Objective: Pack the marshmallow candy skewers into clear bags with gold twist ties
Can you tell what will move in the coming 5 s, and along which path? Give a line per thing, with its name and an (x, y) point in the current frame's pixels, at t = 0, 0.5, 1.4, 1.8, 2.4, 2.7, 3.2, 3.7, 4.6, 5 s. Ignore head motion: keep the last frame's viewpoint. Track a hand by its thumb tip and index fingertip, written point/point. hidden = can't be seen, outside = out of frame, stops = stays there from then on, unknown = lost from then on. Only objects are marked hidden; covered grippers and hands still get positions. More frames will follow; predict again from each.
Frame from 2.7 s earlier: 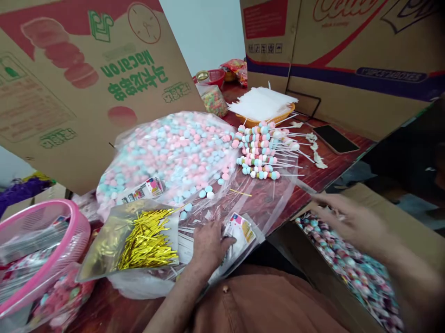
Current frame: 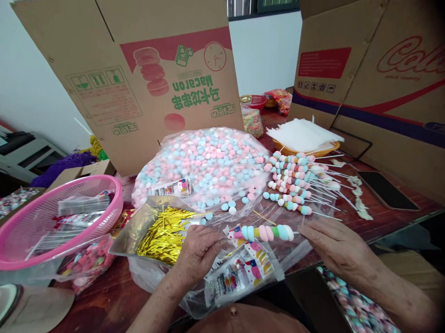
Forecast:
marshmallow skewer with blue ends and a green ring: (268, 233) (254, 236) (221, 240) (218, 237) (212, 237) (213, 237) (208, 234) (223, 230) (205, 225) (201, 258)
clear printed candy bag: (228, 239) (224, 233) (205, 233) (206, 229) (203, 230) (205, 231) (206, 231) (223, 230) (205, 226) (200, 259)
left hand: (224, 243)/(228, 244) (221, 224)/(203, 207) (202, 207)/(212, 227) (202, 207)/(212, 210) (193, 208)/(202, 205) (195, 202)/(201, 211) (198, 206)/(207, 219) (221, 223)/(228, 225) (208, 259)/(205, 238) (207, 253)/(214, 251)
right hand: (315, 236)/(294, 234) (287, 247)/(276, 249) (253, 256)/(240, 254) (238, 259)/(236, 271) (229, 257)/(233, 272) (240, 257)/(229, 253) (233, 261)/(228, 269) (232, 246)/(236, 263) (226, 242)/(230, 256) (215, 237)/(217, 239)

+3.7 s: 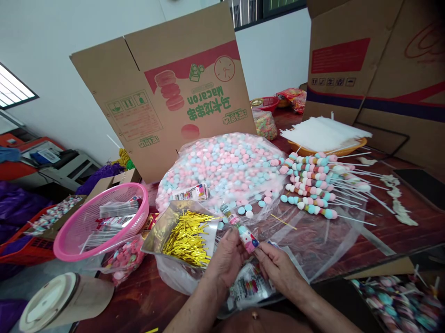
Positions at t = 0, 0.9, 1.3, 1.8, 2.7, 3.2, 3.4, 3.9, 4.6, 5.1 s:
marshmallow skewer with blue ends and a green ring: (241, 230) (224, 226) (221, 258) (209, 299) (191, 290) (205, 287) (209, 289) (202, 312) (226, 219) (221, 219)
clear printed candy bag: (241, 230) (224, 226) (221, 258) (209, 299) (191, 290) (205, 287) (209, 289) (202, 312) (226, 219) (221, 219)
gold twist tie: hidden hidden hidden hidden hidden (204, 257) (206, 259) (210, 275) hidden hidden
left hand: (239, 224)/(247, 226) (229, 256)/(225, 238) (228, 252)/(234, 251) (227, 269)/(231, 279) (194, 262)/(198, 264) (209, 257)/(212, 256) (211, 261)/(216, 259) (204, 283)/(214, 267) (186, 249)/(207, 265) (238, 246)/(243, 253)
right hand: (251, 246)/(256, 264) (245, 242)/(250, 256) (234, 237)/(236, 239) (223, 252)/(219, 254) (223, 221)/(219, 226) (204, 258)/(216, 268) (206, 258)/(220, 267) (207, 284)/(213, 300) (226, 246)/(230, 258) (235, 247)/(243, 250)

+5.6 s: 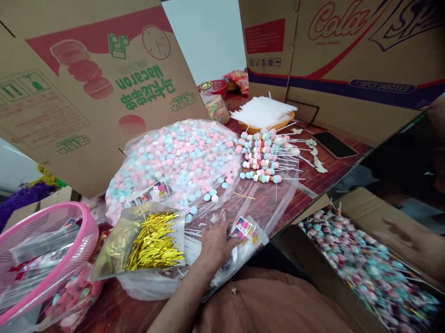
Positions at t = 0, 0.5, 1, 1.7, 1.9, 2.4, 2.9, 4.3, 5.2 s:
pastel marshmallow skewer with a pink tip: hidden hidden hidden hidden hidden hidden (234, 151) (223, 232) (223, 239)
clear printed candy bag: (235, 238) (213, 227) (221, 219) (218, 220) (218, 218) (206, 207) (192, 219) (214, 238) (221, 240)
left hand: (237, 237)/(232, 223) (215, 226)/(215, 240) (222, 224)/(220, 232) (217, 229)/(214, 220) (220, 226)/(217, 219) (197, 221)/(201, 218) (181, 231)/(186, 224) (225, 252)/(214, 232) (229, 253)/(225, 238)

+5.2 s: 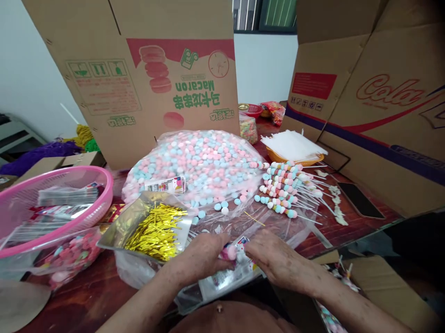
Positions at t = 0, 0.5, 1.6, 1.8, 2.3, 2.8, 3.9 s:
pastel marshmallow skewer with a pink tip: (229, 252) (223, 247) (223, 254) (224, 255) (220, 254) (218, 259) (193, 283)
clear printed candy bag: (227, 252) (217, 247) (222, 254) (224, 255) (220, 254) (218, 259) (193, 283)
left hand: (232, 268)/(230, 252) (218, 259)/(211, 245) (207, 275)/(214, 264) (216, 282)/(225, 257) (228, 262)/(225, 248) (229, 261)/(224, 230) (212, 259)/(210, 269)
right hand: (252, 256)/(253, 263) (256, 249)/(256, 260) (257, 247)/(261, 259) (257, 248)/(260, 262) (228, 252)/(228, 262) (231, 244)/(218, 228) (207, 252)/(208, 260)

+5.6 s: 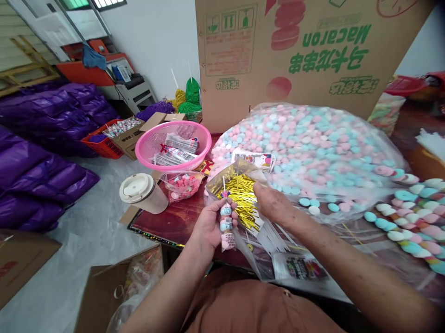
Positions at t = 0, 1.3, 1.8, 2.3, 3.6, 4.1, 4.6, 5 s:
pastel marshmallow skewer with a pink tip: (226, 222) (314, 243) (302, 237) (306, 238) (327, 248) (280, 220) (309, 263) hidden
clear printed candy bag: (226, 222) (314, 243) (302, 237) (306, 238) (327, 248) (280, 220) (309, 263) hidden
gold twist tie: hidden hidden (294, 223) (306, 225) hidden hidden hidden hidden

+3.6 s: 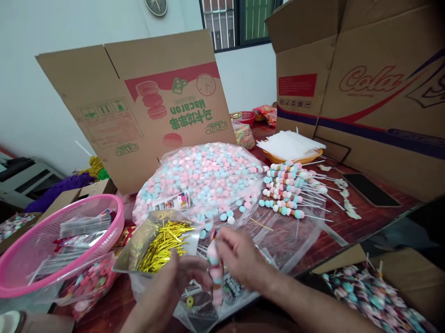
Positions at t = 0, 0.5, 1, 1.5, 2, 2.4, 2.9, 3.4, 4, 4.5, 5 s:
pastel marshmallow skewer with a pink tip: (216, 272) (177, 273) (208, 299) hidden hidden hidden hidden hidden hidden hidden hidden
clear printed candy bag: (216, 272) (177, 273) (208, 299) hidden hidden hidden hidden hidden hidden hidden hidden
clear printed candy bag: hidden hidden hidden (252, 259) (252, 259) (234, 249) (237, 242) (235, 238) (228, 233) (227, 237) (235, 251)
pastel marshmallow skewer with a white tip: hidden hidden hidden hidden hidden hidden hidden hidden hidden (261, 231) (255, 249)
left hand: (174, 252)/(195, 263) (156, 245)/(190, 253) (208, 266)/(208, 287) (244, 272)/(244, 268) (245, 260)/(242, 262) (228, 250)/(233, 247) (233, 246)/(231, 246) (235, 247)/(232, 238) (219, 242)/(224, 241) (216, 245)/(222, 242) (240, 266)/(235, 242)
right hand: (218, 248)/(217, 261) (204, 284)/(202, 287) (211, 273)/(208, 282) (258, 273)/(252, 274) (359, 289)/(350, 282) (239, 249)/(239, 252) (236, 242)/(242, 252) (241, 239)/(248, 249) (309, 216)/(303, 220) (298, 237)/(281, 237) (288, 247)/(277, 253)

